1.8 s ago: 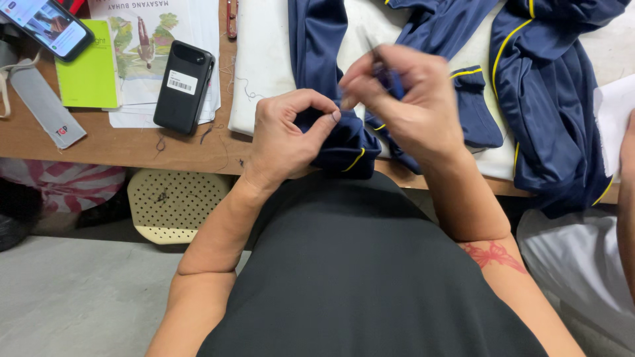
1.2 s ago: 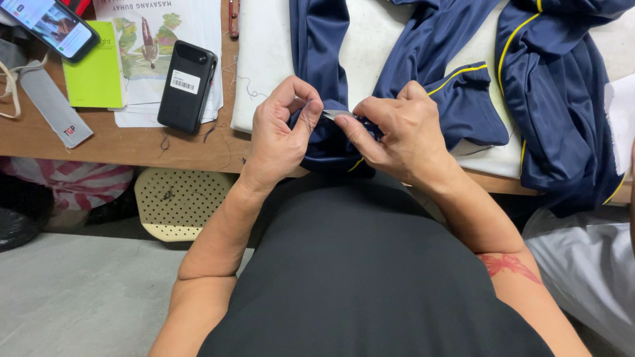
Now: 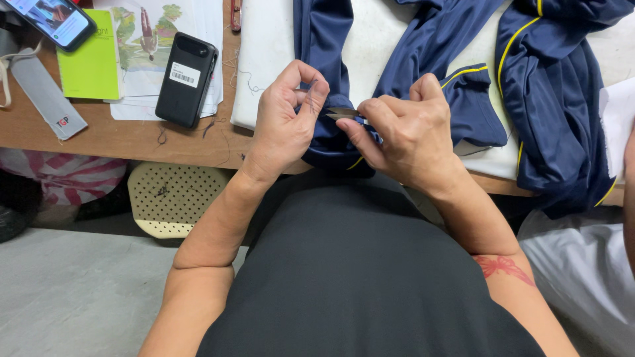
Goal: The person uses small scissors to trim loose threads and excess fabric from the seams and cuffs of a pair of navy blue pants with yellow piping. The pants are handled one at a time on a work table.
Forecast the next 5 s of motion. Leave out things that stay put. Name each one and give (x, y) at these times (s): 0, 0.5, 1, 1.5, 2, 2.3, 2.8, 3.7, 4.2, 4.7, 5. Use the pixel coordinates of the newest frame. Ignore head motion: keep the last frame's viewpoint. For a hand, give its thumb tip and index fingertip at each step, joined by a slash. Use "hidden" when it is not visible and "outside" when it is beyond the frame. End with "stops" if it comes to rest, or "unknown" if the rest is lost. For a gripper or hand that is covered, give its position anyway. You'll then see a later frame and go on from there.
blue-handled thread snips: (351, 115) (376, 110) (374, 99) (362, 114) (362, 108) (361, 109) (369, 115) (494, 68) (464, 94) (451, 140) (458, 128)
navy pants with yellow piping: (335, 89) (333, 88) (331, 85) (334, 85) (336, 83) (333, 82) (336, 89) (391, 98) (391, 117) (392, 113) (388, 117)
left hand: (328, 82)/(324, 92) (324, 79)/(323, 88) (319, 79)/(319, 88) (325, 90)/(320, 97) (324, 88)/(322, 96) (320, 88)/(318, 94) (327, 95)/(324, 100) (339, 106)/(328, 91) (347, 101)/(358, 102) (351, 103)/(359, 106) (353, 110)/(358, 112)
right hand: (342, 122)/(367, 118) (345, 119)/(356, 100) (367, 98)/(372, 99) (358, 117)/(374, 117) (354, 112)/(374, 113) (354, 115)/(371, 114) (373, 101)/(373, 113) (464, 73)/(455, 83) (450, 101)/(439, 109) (431, 123)/(443, 121) (423, 148)/(430, 113)

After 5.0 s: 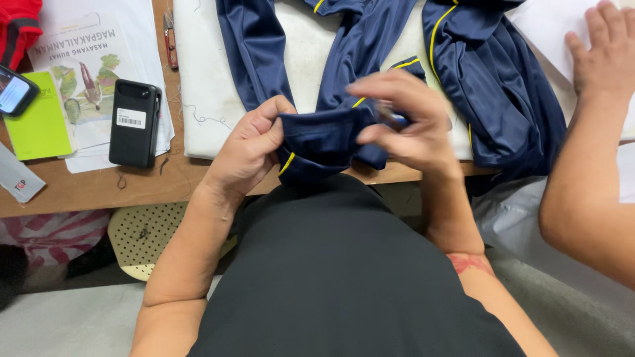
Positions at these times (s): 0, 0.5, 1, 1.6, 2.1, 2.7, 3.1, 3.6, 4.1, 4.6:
blue-handled thread snips: (390, 116) (377, 58) (373, 67) (370, 74) (459, 98) (433, 123) (388, 82) (348, 85) (355, 83) (287, 92)
navy pants with yellow piping: (327, 119) (324, 110) (316, 113) (321, 110) (367, 77) (360, 95) (346, 116) (301, 111) (303, 116) (272, 130)
left hand: (292, 120)/(297, 120) (269, 134)/(266, 121) (259, 110)/(278, 111) (273, 125)/(286, 106) (294, 22)/(300, 11) (349, 75)/(359, 42) (334, 119)/(322, 109) (264, 122)/(255, 109) (283, 127)/(280, 121) (265, 125)/(247, 96)
right hand: (362, 142)/(361, 108) (359, 78)/(356, 79) (363, 79)/(355, 86) (356, 85)/(349, 90) (452, 102)/(455, 97) (406, 141)/(410, 119) (364, 115)/(347, 94) (324, 110)/(333, 103) (312, 96)/(316, 93) (273, 102)/(266, 98)

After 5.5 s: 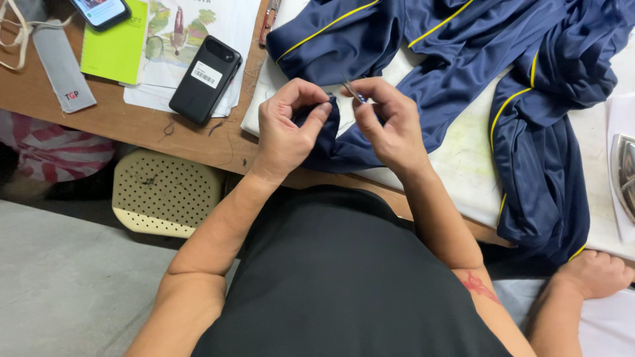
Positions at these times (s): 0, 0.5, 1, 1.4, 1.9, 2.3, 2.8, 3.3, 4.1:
blue-handled thread snips: (359, 97) (342, 113) (350, 114) (353, 102) (355, 100) (368, 148) (354, 120) (354, 128) (358, 121)
navy pants with yellow piping: (422, 89) (425, 87) (426, 84) (424, 89) (423, 89) (417, 90) (420, 91) (425, 88) (430, 78)
left hand: (328, 105)/(322, 100) (319, 102)/(313, 99) (316, 103)/(310, 99) (318, 113)/(315, 106) (325, 116)/(324, 101) (315, 107)/(319, 96) (320, 126)/(311, 70) (325, 118)/(323, 85) (321, 117)/(326, 97)
right hand: (352, 105)/(352, 100) (333, 121)/(351, 114) (340, 119)/(359, 117) (337, 103)/(341, 102) (334, 100)/(333, 105) (339, 141)/(337, 144) (330, 125)/(342, 107) (337, 116)/(346, 104) (341, 126)/(363, 118)

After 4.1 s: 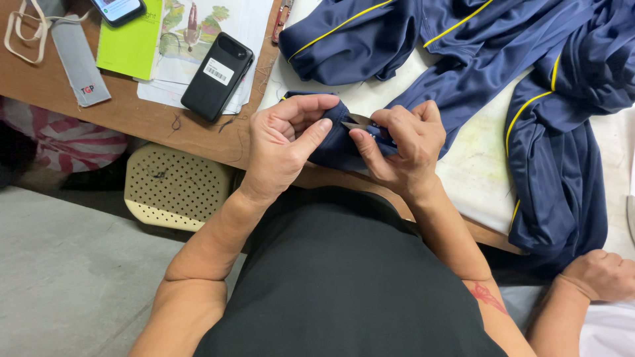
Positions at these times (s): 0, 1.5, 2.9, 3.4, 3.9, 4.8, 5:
blue-handled thread snips: (367, 126) (368, 101) (354, 110) (384, 110) (360, 126) (370, 130) (364, 128)
navy pants with yellow piping: (442, 85) (428, 93) (432, 90) (432, 90) (422, 87) stops
left hand: (330, 122)/(336, 101) (332, 126)/(328, 105) (325, 100)/(320, 107) (327, 94)/(323, 103) (335, 101)/(329, 107) stops
right hand: (349, 131)/(372, 123) (356, 116)/(346, 113) (343, 109)/(359, 108) (367, 110)/(374, 102) (352, 126)/(371, 127) (358, 130)/(379, 132) (355, 127)/(376, 131)

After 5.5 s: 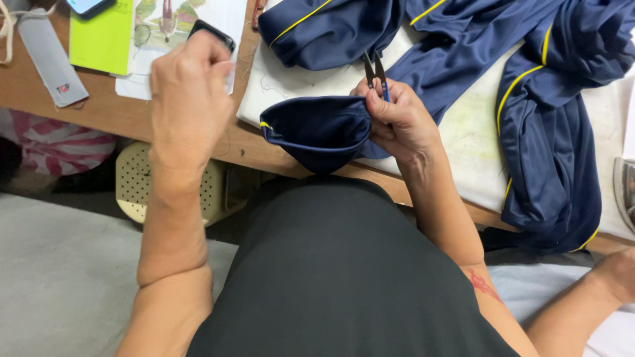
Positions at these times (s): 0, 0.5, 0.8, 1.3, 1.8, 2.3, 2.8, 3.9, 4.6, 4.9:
blue-handled thread snips: (377, 77) (425, 102) (402, 147) (420, 110) (380, 136) (379, 134) (394, 120) (397, 136) (393, 136) (415, 139)
navy pants with yellow piping: (417, 69) (412, 88) (428, 94) (396, 103) (414, 100) (411, 98) (412, 92) (424, 95) (419, 95) (424, 91)
left hand: (256, 59)/(258, 50) (364, 144)/(375, 113) (367, 139)/(375, 123) (359, 133)/(360, 120) (367, 140)/(367, 122) (367, 139)/(368, 122) (324, 64)/(316, 47) (372, 130)/(387, 113) (368, 130)/(385, 114) (367, 131)/(379, 113)
right hand: (368, 97)/(363, 99) (400, 114)/(400, 112) (381, 140)/(393, 132) (400, 112)/(397, 108) (374, 142)/(387, 143) (383, 137)/(387, 141) (376, 130)/(373, 118) (388, 137)/(407, 144) (393, 136)/(408, 146) (389, 133)/(402, 124)

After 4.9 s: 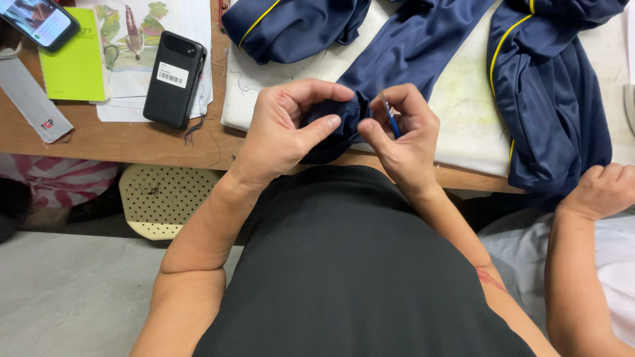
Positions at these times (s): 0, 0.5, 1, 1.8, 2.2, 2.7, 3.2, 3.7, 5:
blue-handled thread snips: (391, 118) (385, 92) (358, 103) (359, 112) (363, 105) (375, 104) (367, 95) (427, 62) (378, 103)
left hand: (337, 120)/(346, 99) (328, 125)/(340, 103) (330, 118)/(345, 95) (335, 92)/(328, 95) (336, 91)/(327, 97) (337, 89)/(327, 97) (317, 69)/(311, 67) (342, 100)/(354, 84) (346, 81)/(339, 81)
right hand: (363, 117)/(376, 105) (369, 99)/(367, 96) (353, 106)/(354, 102) (349, 116)/(369, 117) (350, 111)/(373, 114) (358, 109)/(381, 106) (358, 111)/(360, 100) (403, 84)/(404, 73) (364, 107)/(385, 114)

